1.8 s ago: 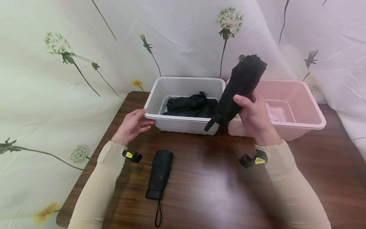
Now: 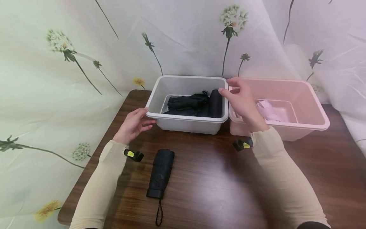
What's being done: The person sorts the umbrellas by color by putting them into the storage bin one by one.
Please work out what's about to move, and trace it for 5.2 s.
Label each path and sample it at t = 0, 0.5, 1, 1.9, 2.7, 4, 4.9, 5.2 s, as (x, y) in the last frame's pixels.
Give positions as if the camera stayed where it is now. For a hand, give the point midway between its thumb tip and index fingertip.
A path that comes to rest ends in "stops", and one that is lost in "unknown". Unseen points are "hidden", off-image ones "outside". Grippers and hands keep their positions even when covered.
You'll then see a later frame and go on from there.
flat black umbrella with wrist loop: (161, 173) (161, 173) (161, 173) (161, 173) (161, 174) (172, 183) (175, 183) (178, 178)
right hand: (215, 85) (206, 90) (180, 121) (155, 178) (154, 172) (167, 182) (171, 183) (173, 179)

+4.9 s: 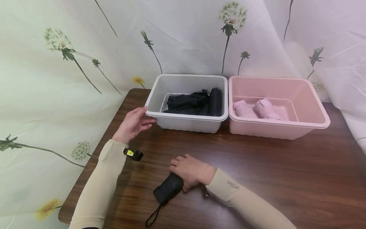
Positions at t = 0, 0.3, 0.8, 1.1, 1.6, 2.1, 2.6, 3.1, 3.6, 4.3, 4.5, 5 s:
flat black umbrella with wrist loop: (175, 181) (177, 177) (182, 167) (185, 162) (187, 155) (188, 146) (191, 135) (194, 123) (199, 111) (205, 95) (205, 91) (200, 95)
right hand: (171, 182) (173, 178) (178, 166) (181, 161) (185, 154) (186, 144) (189, 133) (193, 123) (198, 111) (201, 97) (200, 95) (195, 96)

